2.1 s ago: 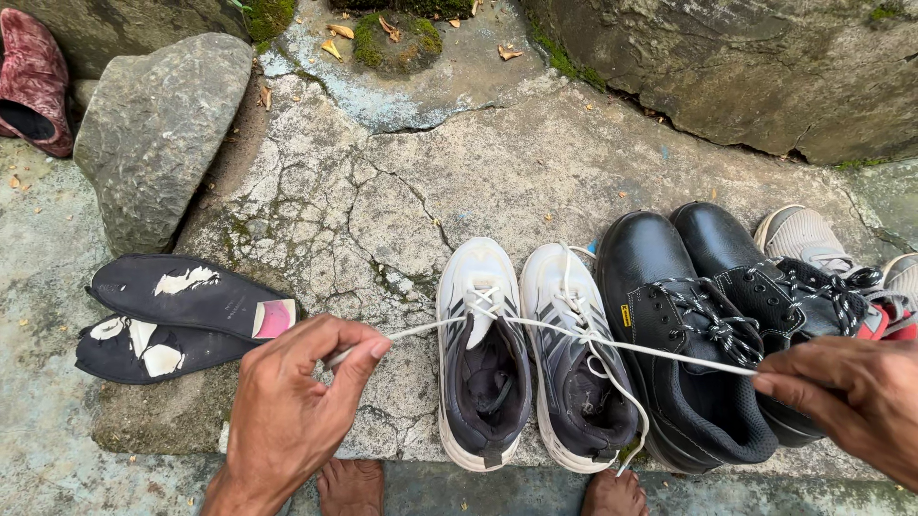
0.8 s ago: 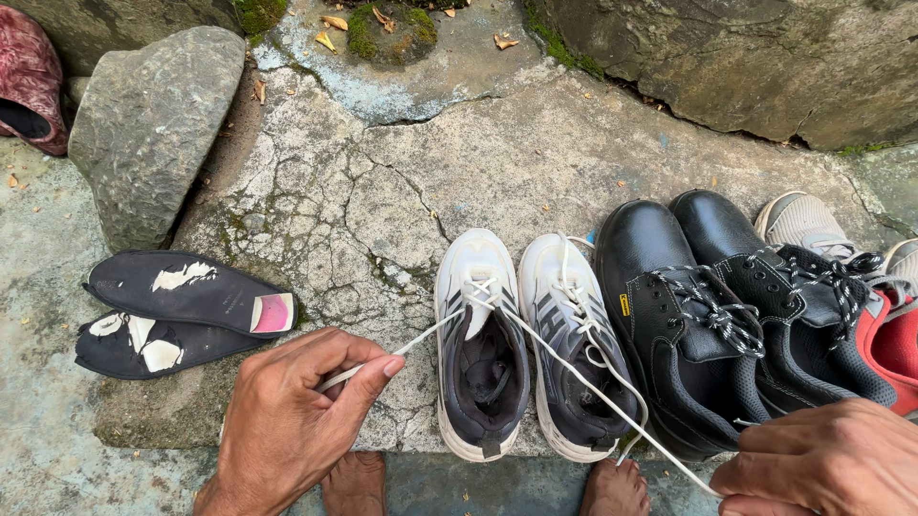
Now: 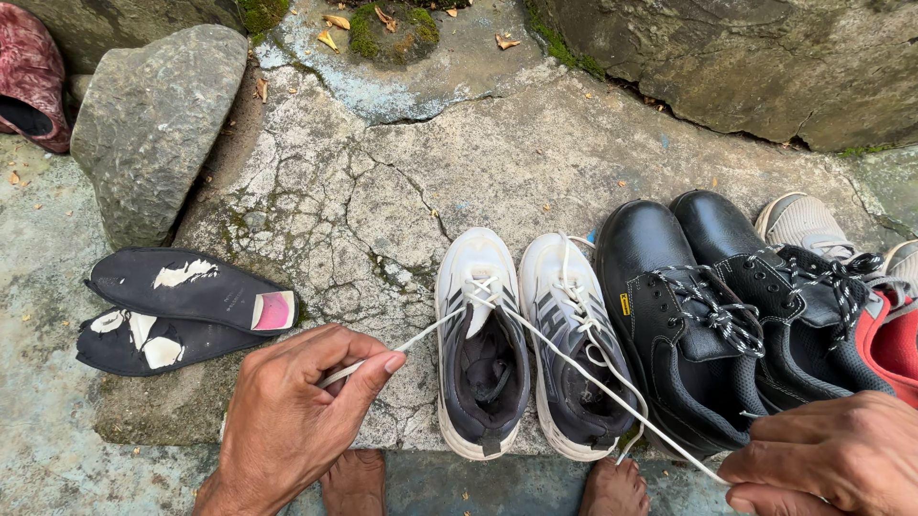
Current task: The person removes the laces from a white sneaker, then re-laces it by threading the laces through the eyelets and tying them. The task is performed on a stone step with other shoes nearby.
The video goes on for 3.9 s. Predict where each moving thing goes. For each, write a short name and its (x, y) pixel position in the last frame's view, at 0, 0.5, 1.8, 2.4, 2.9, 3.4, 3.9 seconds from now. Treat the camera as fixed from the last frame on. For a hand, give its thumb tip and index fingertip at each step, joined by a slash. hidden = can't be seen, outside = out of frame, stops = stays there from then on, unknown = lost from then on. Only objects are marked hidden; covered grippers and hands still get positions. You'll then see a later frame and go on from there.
white and dark gray sneaker: (482, 344) (482, 344) (482, 344) (476, 348) (473, 347) (474, 344) (461, 356)
left hand: (396, 359)/(388, 348) (388, 357)/(380, 343) (436, 310)/(466, 291) (460, 303)/(469, 297) (458, 297)/(456, 293) (480, 338)/(451, 312) (449, 323)/(450, 330)
right hand: (754, 506)/(731, 475) (774, 466)/(746, 444) (595, 186)/(596, 175) (564, 252)/(565, 238) (519, 305)/(520, 282) (502, 314)/(507, 303) (477, 320)/(486, 309)

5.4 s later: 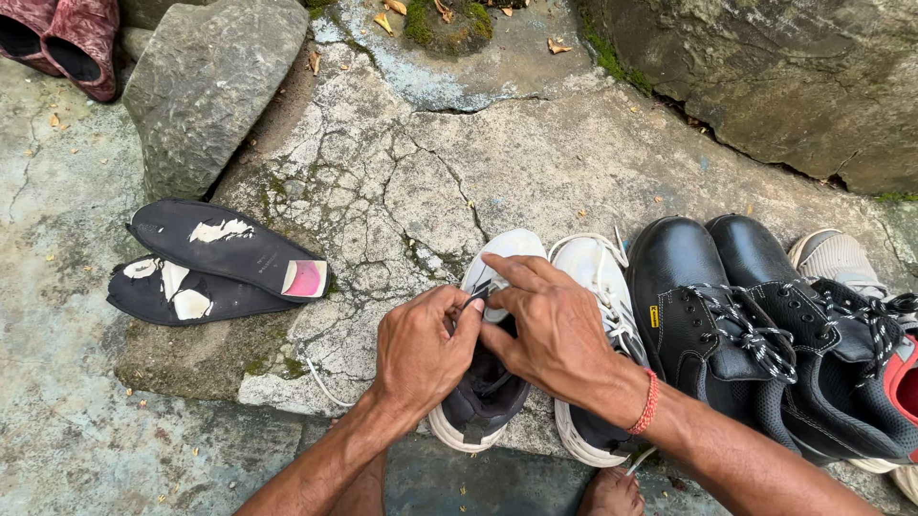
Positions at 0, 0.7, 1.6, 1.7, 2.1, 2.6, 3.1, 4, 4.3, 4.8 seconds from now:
white shoelace: (491, 291) (512, 283) (519, 284) (512, 285) (512, 285) (505, 284) (504, 287) (505, 297) (507, 301) (514, 296)
left hand: (477, 306)/(470, 312) (475, 305)/(467, 311) (476, 307)/(466, 305) (477, 306)/(466, 305) (477, 305)/(470, 289) (490, 320)/(495, 288) (495, 314)/(489, 297) (500, 352)/(484, 335) (496, 304)/(499, 293) (501, 309)/(499, 297)
right hand: (489, 329)/(502, 305) (535, 287)/(540, 306) (563, 280)/(552, 287) (562, 282)/(549, 274) (530, 305)/(537, 294) (518, 337)/(539, 325) (528, 332)/(541, 325) (520, 335)/(540, 328) (521, 337)/(540, 329) (524, 330)/(540, 323)

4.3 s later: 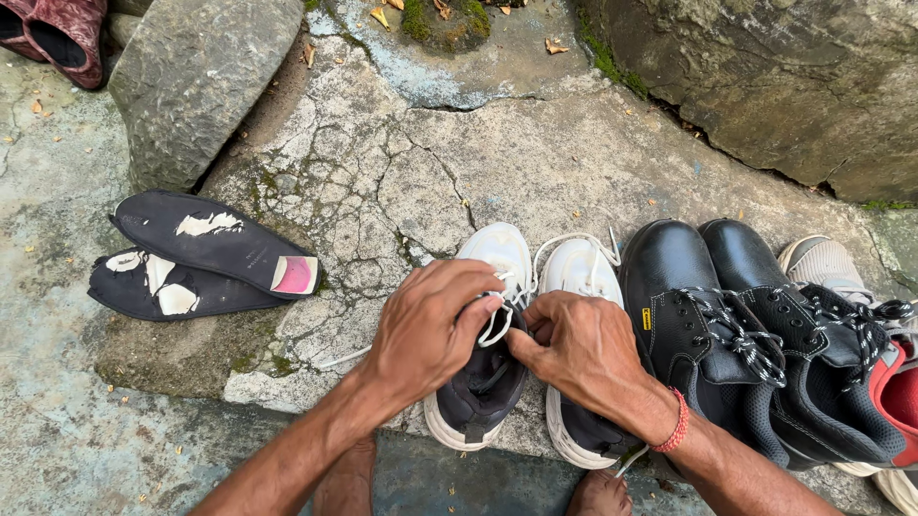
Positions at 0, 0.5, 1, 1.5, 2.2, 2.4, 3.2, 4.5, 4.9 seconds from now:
white shoelace: (502, 301) (508, 296) (491, 290) (495, 303) (484, 303) (483, 301) (468, 299) (413, 306) (382, 305)
left hand: (491, 304)/(494, 293) (496, 309)/(494, 296) (470, 268)/(472, 274) (498, 289)/(482, 302) (469, 307)/(467, 315) (452, 299)/(451, 321) (441, 270)/(426, 252) (340, 235)/(323, 216) (461, 333)/(440, 315)

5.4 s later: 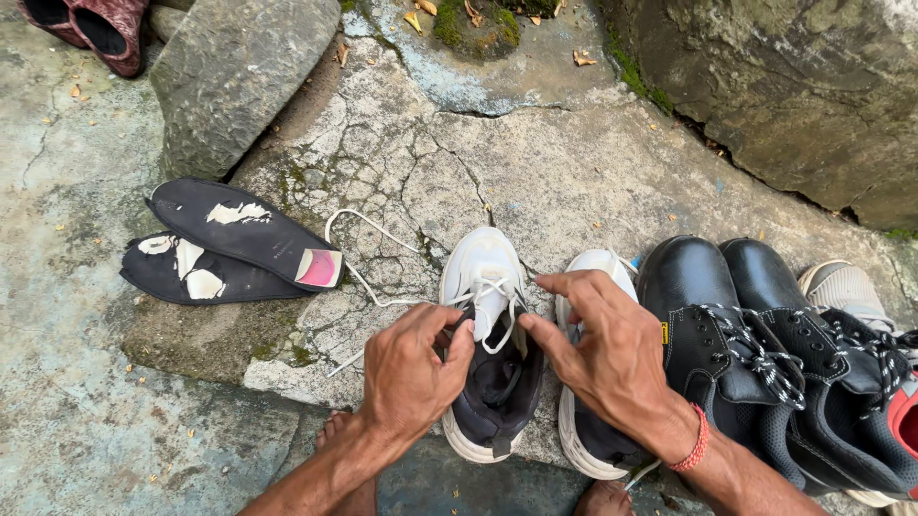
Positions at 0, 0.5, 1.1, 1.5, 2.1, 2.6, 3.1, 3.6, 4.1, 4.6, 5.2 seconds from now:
white shoelace: (430, 301) (473, 296) (499, 306) (474, 303) (499, 299) (501, 290) (518, 294) (536, 292) (509, 291) (534, 299) (456, 274)
left hand: (470, 328)/(461, 325) (474, 334)/(463, 325) (479, 332)/(470, 321) (481, 341)/(473, 326) (478, 341)/(470, 329) (476, 332)/(467, 319) (482, 322)/(503, 290) (505, 303)/(514, 290) (502, 275)/(491, 246) (505, 304)/(508, 294) (391, 247)/(391, 248)
right hand: (519, 330)/(540, 287) (504, 339)/(509, 338) (674, 333)/(686, 324) (516, 359)/(526, 317) (636, 341)/(639, 325) (596, 302)/(616, 286) (539, 329)/(550, 317) (533, 328)/(547, 326) (542, 329)/(551, 324) stops

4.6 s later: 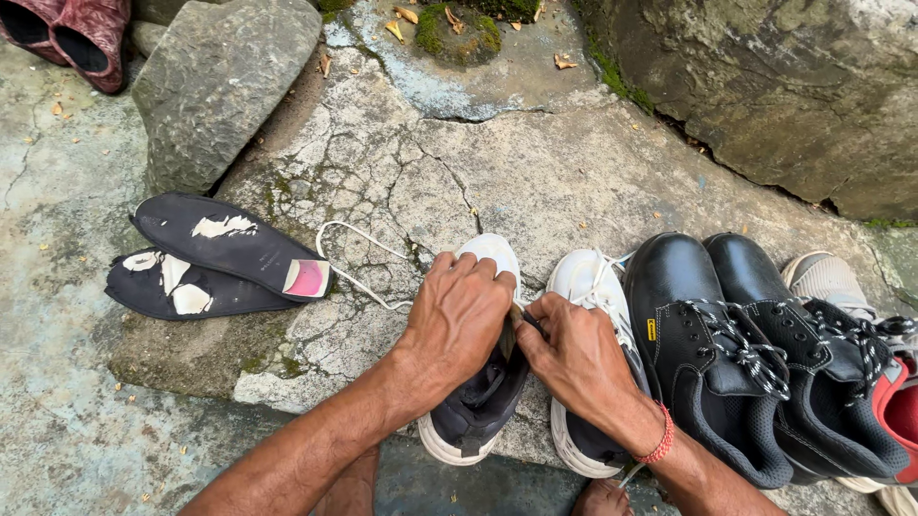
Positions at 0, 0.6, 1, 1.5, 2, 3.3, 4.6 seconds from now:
white shoelace: (516, 298) (437, 276) (391, 301) (451, 287) (353, 245) (391, 291) (439, 276)
left hand: (488, 304)/(491, 294) (371, 253)/(371, 254) (503, 311)/(495, 292) (416, 259)/(414, 261) (465, 286)/(452, 255) (452, 306)/(449, 310) (450, 298)/(441, 294)
right hand: (521, 328)/(533, 324) (524, 329)/(534, 325) (521, 327)/(532, 323) (522, 328)/(532, 327) (518, 327)/(530, 326) (478, 301)/(484, 297) (544, 296)/(552, 325)

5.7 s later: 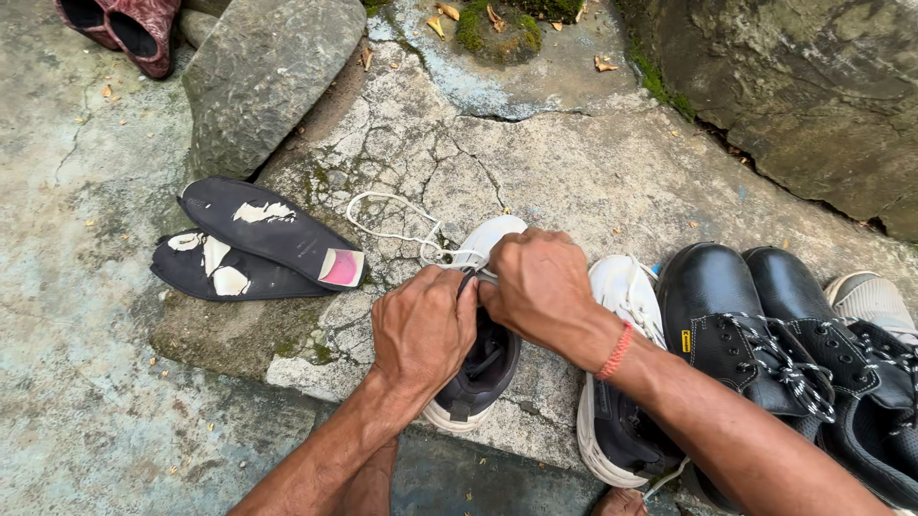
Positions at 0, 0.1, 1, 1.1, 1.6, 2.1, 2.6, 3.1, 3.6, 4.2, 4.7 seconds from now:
white shoelace: (442, 254) (440, 254) (513, 265) (511, 261) (502, 263) (501, 263) (502, 261) (502, 261) (511, 261) (501, 261) (500, 263)
left hand: (468, 284)/(459, 283) (468, 285)/(458, 282) (468, 283)/(449, 266) (452, 260)/(452, 232) (448, 269)/(437, 275) (294, 201)/(275, 210) (392, 79)/(358, 79) (444, 152)/(430, 156) (482, 266)/(459, 254) (467, 270)/(463, 276) (465, 271)/(463, 275)
right hand: (499, 281)/(515, 276) (497, 276)/(509, 276) (746, 225)/(743, 219) (688, 247)/(697, 223) (545, 293)/(543, 264) (736, 273)/(739, 271) (817, 186)/(826, 189) (602, 180)/(615, 185) (633, 191)/(641, 189) (630, 220)/(633, 219) (530, 279)/(531, 258)

